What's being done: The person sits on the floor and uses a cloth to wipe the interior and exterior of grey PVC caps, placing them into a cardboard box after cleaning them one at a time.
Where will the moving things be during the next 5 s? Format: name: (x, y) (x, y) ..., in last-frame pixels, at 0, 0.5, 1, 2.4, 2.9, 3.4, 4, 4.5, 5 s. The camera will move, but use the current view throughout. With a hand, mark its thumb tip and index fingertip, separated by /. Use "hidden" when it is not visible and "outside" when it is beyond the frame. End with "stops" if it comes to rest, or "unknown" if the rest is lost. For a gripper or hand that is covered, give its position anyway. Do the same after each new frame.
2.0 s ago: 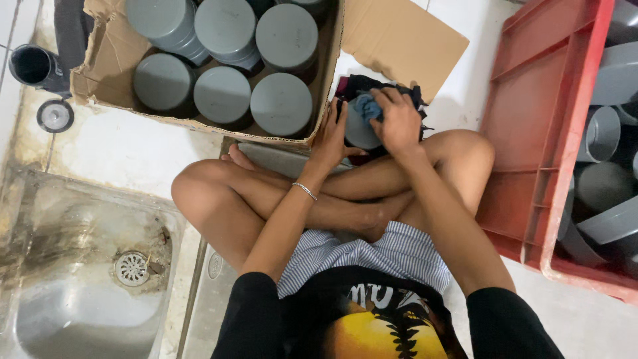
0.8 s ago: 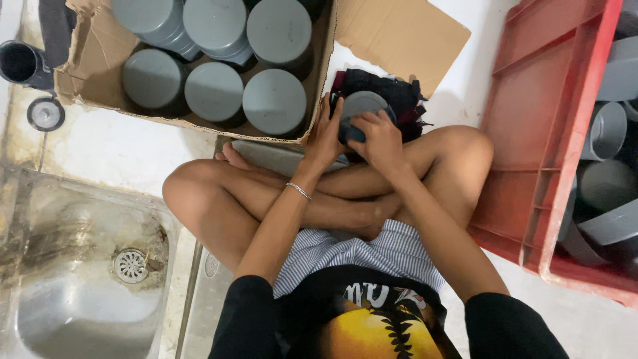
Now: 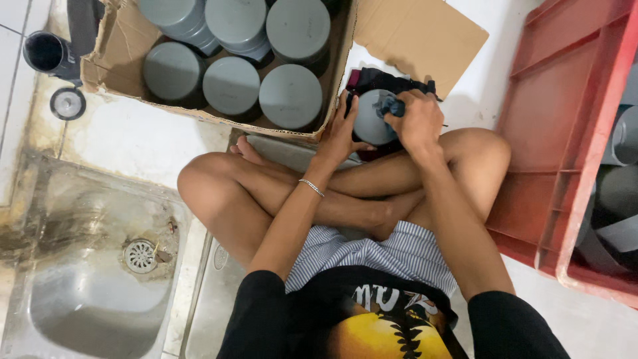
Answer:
blue wiping cloth: (392, 107) (387, 102) (385, 101) (394, 124) (393, 129) (392, 125) (394, 105) (392, 102) (388, 102)
right hand: (390, 118)/(397, 102) (386, 113)/(392, 95) (383, 114)/(391, 100) (389, 131)/(400, 118) (388, 135)/(398, 122) (387, 133)/(397, 123) (391, 114)/(398, 99) (388, 109)/(397, 96) (383, 113)/(393, 97)

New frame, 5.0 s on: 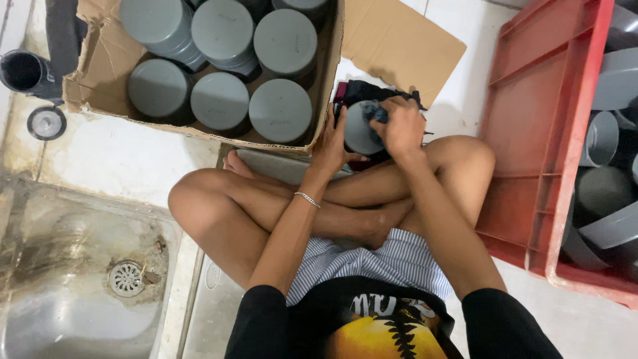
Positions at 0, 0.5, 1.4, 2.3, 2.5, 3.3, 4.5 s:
blue wiping cloth: (376, 114) (371, 115) (382, 130) (368, 145) (382, 119) (361, 146) (382, 133)
left hand: (365, 159)/(344, 106) (366, 155)/(345, 103) (357, 154)/(346, 106) (351, 147)/(344, 107) (363, 159)/(347, 106) (350, 149)/(343, 109) (355, 156)/(345, 109)
right hand: (372, 124)/(380, 109) (367, 124)/(375, 110) (377, 136)/(384, 124) (362, 154)/(370, 140) (380, 125)/(388, 115) (357, 151)/(363, 143) (378, 141)/(387, 129)

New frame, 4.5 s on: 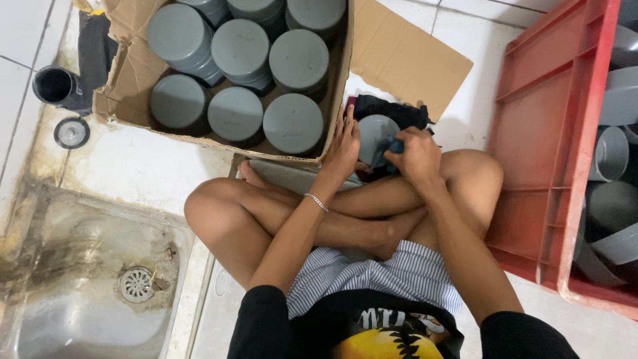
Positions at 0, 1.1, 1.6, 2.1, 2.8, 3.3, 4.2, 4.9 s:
grey PVC cap: (377, 141) (376, 141) (376, 141) (377, 140) (376, 141) (375, 140) (375, 137) (388, 125)
blue wiping cloth: (391, 147) (388, 129) (394, 133) (391, 146) (385, 129) (392, 132) (370, 155) (414, 130)
left hand: (364, 168)/(355, 123) (366, 171)/(355, 124) (366, 171)/(354, 122) (369, 168)/(357, 121) (370, 170)/(355, 121) (371, 173)/(354, 121) (359, 166)/(350, 124) (388, 142)/(383, 129)
right hand: (387, 154)/(395, 143) (387, 134)/(395, 123) (389, 138)/(396, 130) (387, 153)/(396, 142) (383, 137)/(390, 124) (387, 138)/(396, 128) (366, 164)/(370, 152) (414, 119)/(417, 116)

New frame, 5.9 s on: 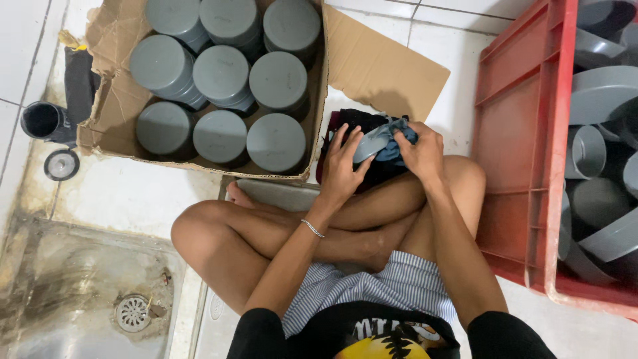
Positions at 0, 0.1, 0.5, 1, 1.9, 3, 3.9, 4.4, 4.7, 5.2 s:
blue wiping cloth: (396, 139) (396, 139) (376, 155) (389, 144) (373, 155) (390, 145) (388, 149) (385, 158) (391, 153) (396, 143)
left hand: (372, 155)/(361, 133) (374, 154)/(363, 132) (370, 158)/(362, 132) (373, 157)/(362, 134) (364, 163)/(357, 139) (364, 155)/(348, 135) (370, 164)/(362, 139) (378, 164)/(368, 140) (373, 167)/(362, 143) (360, 159)/(346, 142)
right hand: (395, 130)/(400, 128) (395, 132)/(398, 130) (361, 155)/(366, 147) (376, 140)/(382, 134) (361, 153)/(367, 148) (386, 125)/(389, 131) (376, 148)/(385, 138) (373, 157)/(377, 145) (381, 148)/(388, 140) (393, 130)/(401, 128)

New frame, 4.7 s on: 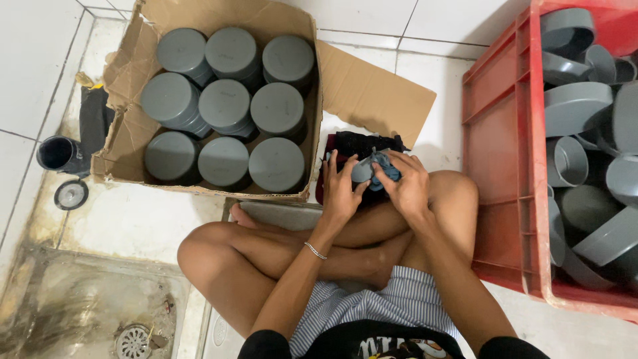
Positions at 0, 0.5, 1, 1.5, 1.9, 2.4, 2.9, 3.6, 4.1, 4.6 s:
blue wiping cloth: (384, 169) (389, 160) (387, 162) (390, 159) (385, 165) (388, 159) (398, 158) (376, 166) (384, 162) (384, 161)
left hand: (369, 183)/(357, 161) (356, 177)/(342, 161) (369, 175)/(358, 153) (365, 177)/(353, 156) (364, 180)/(353, 161) (362, 179)/(350, 160) (375, 180)/(349, 152) (363, 177)/(352, 149) (360, 179)/(347, 160) (356, 178)/(341, 156)
right hand: (374, 164)/(380, 157) (385, 148)/(392, 146) (379, 158)/(386, 151) (382, 152)/(389, 152) (375, 159)/(381, 156) (383, 150)/(391, 151) (393, 144)/(399, 145) (363, 162)/(371, 153) (377, 157)/(385, 157) (375, 154)/(382, 150)

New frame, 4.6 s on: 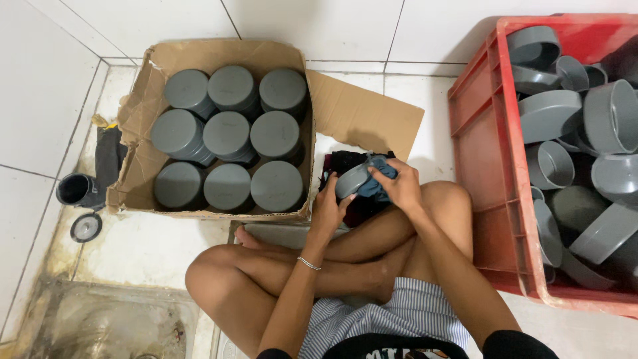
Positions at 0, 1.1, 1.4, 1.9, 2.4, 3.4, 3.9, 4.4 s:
blue wiping cloth: (378, 177) (361, 189) (381, 177) (354, 188) (387, 175) (383, 179) (364, 182) (381, 175)
left hand: (353, 194)/(338, 175) (354, 195)/(350, 170) (359, 190)/(348, 171) (353, 193)/(347, 170) (353, 190)/(342, 174) stops
right hand: (369, 170)/(375, 167) (350, 191)/(354, 183) (374, 171)/(381, 170) (348, 190)/(350, 181) (382, 162)/(386, 165) (381, 170)/(390, 174) (352, 179)/(360, 176) (377, 164)/(381, 167)

